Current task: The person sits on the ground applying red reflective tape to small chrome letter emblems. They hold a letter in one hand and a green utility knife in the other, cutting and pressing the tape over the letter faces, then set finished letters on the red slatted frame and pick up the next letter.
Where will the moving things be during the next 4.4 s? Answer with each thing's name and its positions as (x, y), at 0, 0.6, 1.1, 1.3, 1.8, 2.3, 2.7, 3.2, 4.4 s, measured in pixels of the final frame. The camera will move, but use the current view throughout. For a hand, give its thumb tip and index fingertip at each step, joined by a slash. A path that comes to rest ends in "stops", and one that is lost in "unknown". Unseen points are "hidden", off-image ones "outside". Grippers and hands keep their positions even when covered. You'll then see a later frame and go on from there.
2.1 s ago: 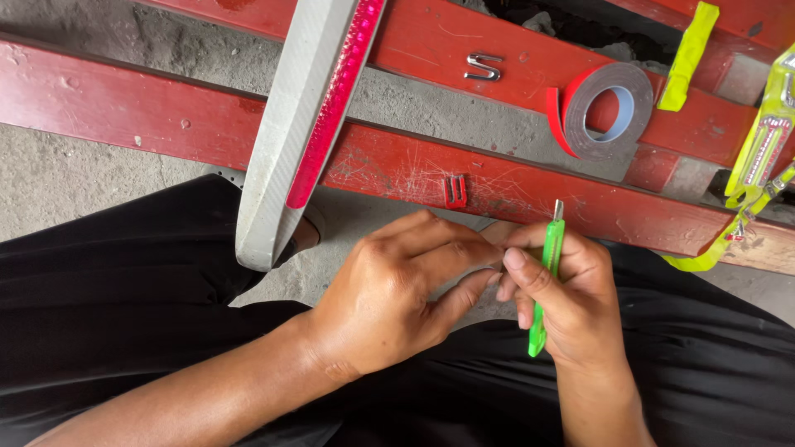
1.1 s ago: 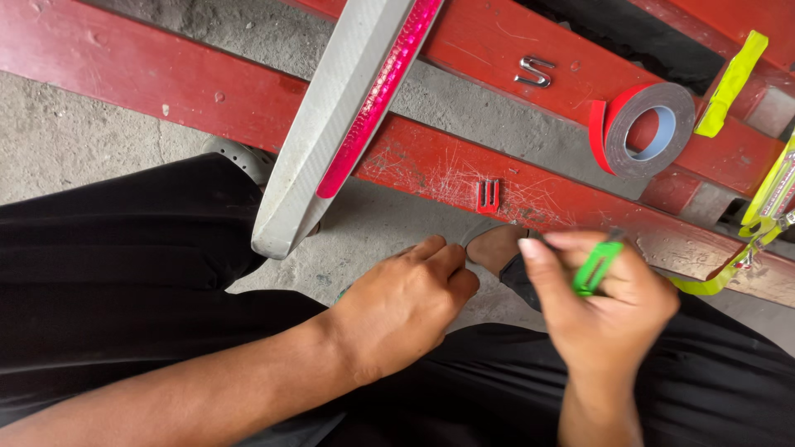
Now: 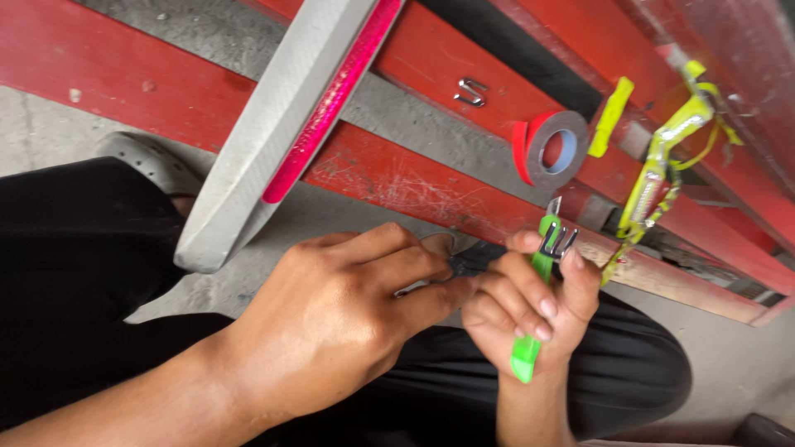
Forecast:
green utility knife: (538, 288) (533, 323) (508, 334) (505, 334) (518, 330) (507, 318) (505, 318) (510, 316) (468, 255)
chrome letter E with red tape backing: (558, 241) (564, 283) (494, 303) (483, 320) (481, 302) (471, 289) hidden hidden hidden
left hand: (415, 328)/(452, 297) (442, 337)/(471, 297) (477, 334)/(519, 268) (472, 347)/(517, 311) (496, 335)/(520, 281) (487, 313)/(514, 273) (485, 325)/(514, 295) (486, 322)/(520, 279) (436, 225)/(451, 178)
right hand: (577, 252)/(534, 246) (583, 293)/(537, 293) (530, 304)/(488, 311) (505, 312)/(469, 314) (512, 295)/(457, 305) (493, 286)/(455, 277) (491, 287)/(462, 276) (502, 280)/(462, 274) (466, 261)/(473, 243)

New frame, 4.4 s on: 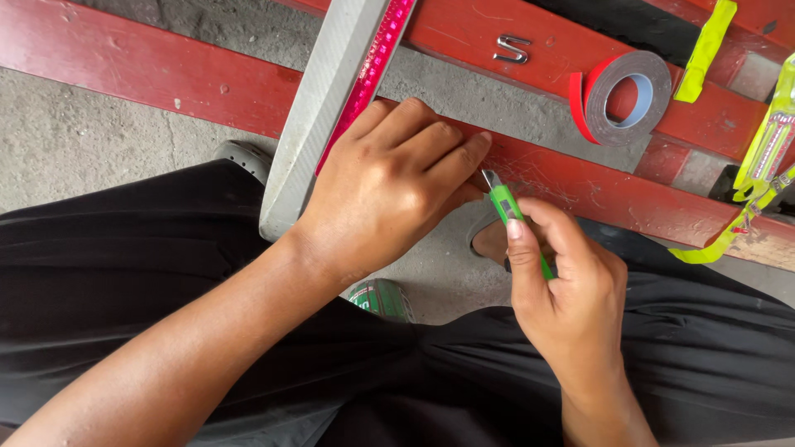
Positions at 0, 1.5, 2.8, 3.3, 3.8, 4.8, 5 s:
green utility knife: (514, 221) (507, 189) (499, 188) (499, 189) (497, 188) (504, 193) (504, 193)
left hand: (473, 189)/(480, 138) (424, 149)/(431, 152) (424, 157)/(432, 152) (427, 157)/(432, 152) (428, 161)/(431, 156) (439, 174)/(434, 173) (440, 174)/(431, 172)
right hand: (513, 226)/(521, 209) (506, 188)/(510, 170) (502, 193)/(508, 175) (501, 192)/(510, 176) (499, 188)/(509, 180) stops

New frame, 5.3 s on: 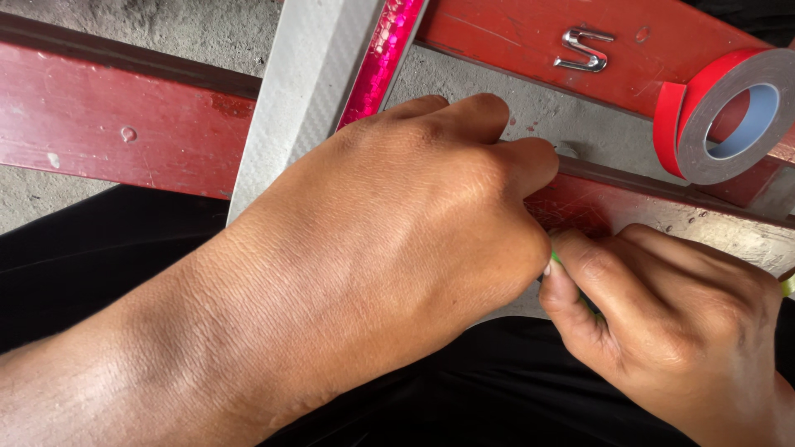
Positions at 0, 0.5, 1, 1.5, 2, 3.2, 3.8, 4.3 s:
green utility knife: (555, 258) (553, 250) (554, 251) (554, 251) (553, 251) (726, 343) outside outside
chrome letter E with red tape backing: hidden hidden hidden hidden hidden (645, 369) outside hidden
left hand: (474, 256)/(460, 251) (471, 258)/(457, 257) (470, 254)/(456, 253) (469, 262)/(453, 254) (469, 262)/(455, 257) (645, 442)/(709, 432) unknown
right hand: (557, 254)/(565, 248) (559, 247)/(566, 242) (560, 251)/(567, 241) (562, 253)/(572, 242) (563, 252)/(570, 241) (716, 284)/(610, 282) outside unknown

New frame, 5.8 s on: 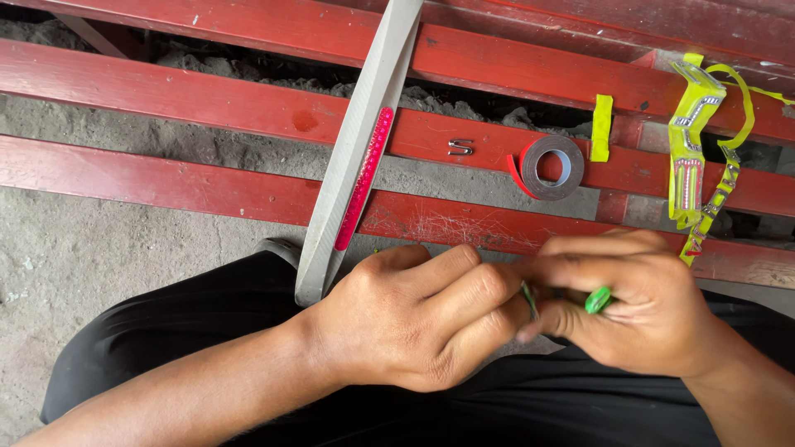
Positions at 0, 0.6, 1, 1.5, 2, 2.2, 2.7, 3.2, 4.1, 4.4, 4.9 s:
green utility knife: (598, 300) (638, 282) (609, 282) (612, 299) (650, 271) (677, 283) (646, 289) (622, 301) (609, 319) (618, 322) (675, 275)
chrome letter E with red tape backing: (529, 299) (592, 302) (550, 309) (546, 332) (564, 265) (597, 290) (578, 309) (554, 322) (549, 334) (547, 338) (593, 279)
left hand: (511, 314)/(495, 307) (508, 343)/(509, 348) (505, 325)/(522, 308) (505, 322)/(510, 311) (523, 343)/(514, 351) (504, 319)/(479, 321) (530, 321)/(559, 316) (507, 343)/(540, 329) (539, 346)/(501, 336) (527, 327)/(503, 320) (505, 335)/(478, 332)
right hand: (517, 331)/(525, 287) (613, 349)/(555, 281) (559, 350)/(535, 302) (529, 359)/(535, 308) (544, 281)/(547, 225) (593, 332)/(571, 256) (591, 357)/(551, 280) (553, 373)/(535, 304) (526, 357)/(532, 307) (524, 359)/(542, 299) (579, 303)/(576, 233)

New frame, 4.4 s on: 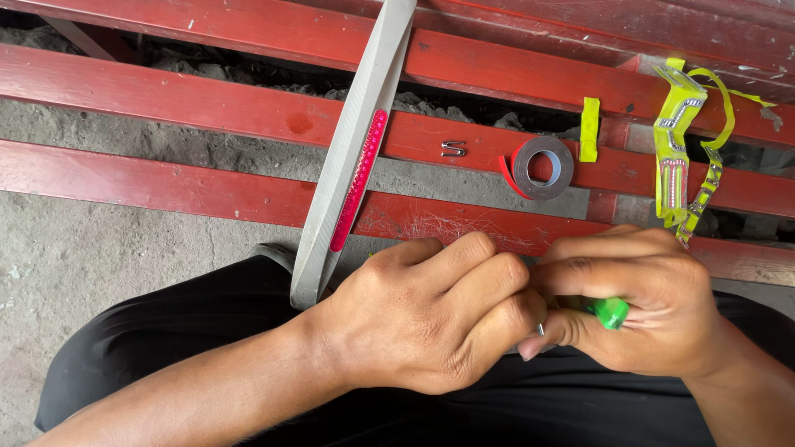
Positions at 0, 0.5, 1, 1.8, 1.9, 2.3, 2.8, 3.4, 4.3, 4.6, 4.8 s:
green utility knife: (609, 312) (662, 263) (634, 276) (608, 306) (603, 308) (603, 302) (662, 274) (623, 297) (603, 316) (602, 328) (673, 272)
chrome letter E with red tape backing: (540, 328) (583, 270) (574, 306) hidden hidden hidden (599, 294) (561, 316) (576, 284) (580, 275) (583, 269)
left hand: (521, 316)/(497, 309) (499, 324)/(473, 321) (515, 333)/(530, 319) (517, 344)/(523, 337) (533, 350)/(526, 338) (518, 353)/(511, 338) (533, 359)/(502, 324) (532, 350)/(537, 327) (536, 332)/(539, 321) (540, 340)/(516, 323) (537, 363)/(537, 343)
right hand: (519, 351)/(535, 292) (571, 294)/(566, 226) (601, 339)/(551, 278) (534, 357)/(533, 307) (528, 354)/(533, 309) (535, 308)/(539, 265) (609, 338)/(569, 261) (569, 359)/(545, 293) (532, 365)/(547, 314) (532, 347)/(552, 297) (577, 298)/(573, 236)

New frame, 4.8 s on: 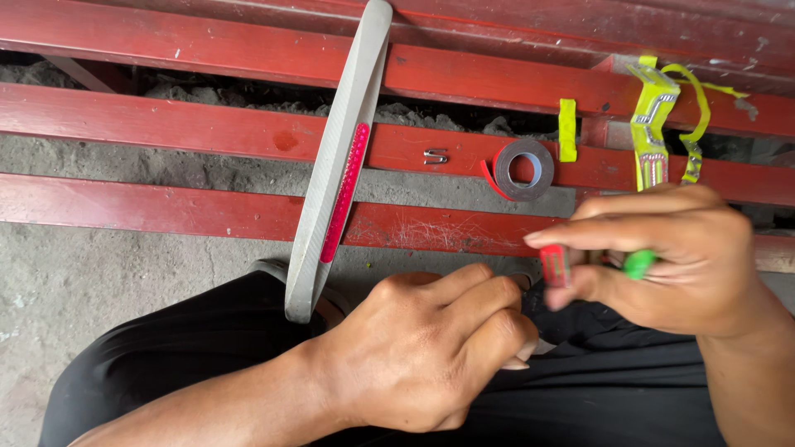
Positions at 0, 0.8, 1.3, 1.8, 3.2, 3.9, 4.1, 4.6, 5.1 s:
green utility knife: (638, 263) (598, 278) (583, 292) (599, 295) (527, 294) (520, 297) (536, 296) (577, 292) (620, 289)
chrome letter E with red tape backing: (555, 266) (535, 296) (510, 294) (485, 292) hidden hidden hidden hidden hidden
left hand: (514, 359)/(511, 339) (519, 339)/(510, 266) (499, 342)/(509, 299) (460, 324)/(485, 274) (462, 289)/(482, 260) (455, 289)/(484, 256) (464, 295)/(485, 259) (463, 302)/(489, 264) (445, 297)/(474, 259)
right hand: (552, 293)/(544, 234) (545, 326)/(509, 286) (519, 321)/(520, 335) (583, 315)/(521, 248) (546, 261)/(514, 231) (544, 263)/(503, 233) (539, 264)/(501, 239) (562, 283)/(514, 254) (539, 274)/(528, 242)

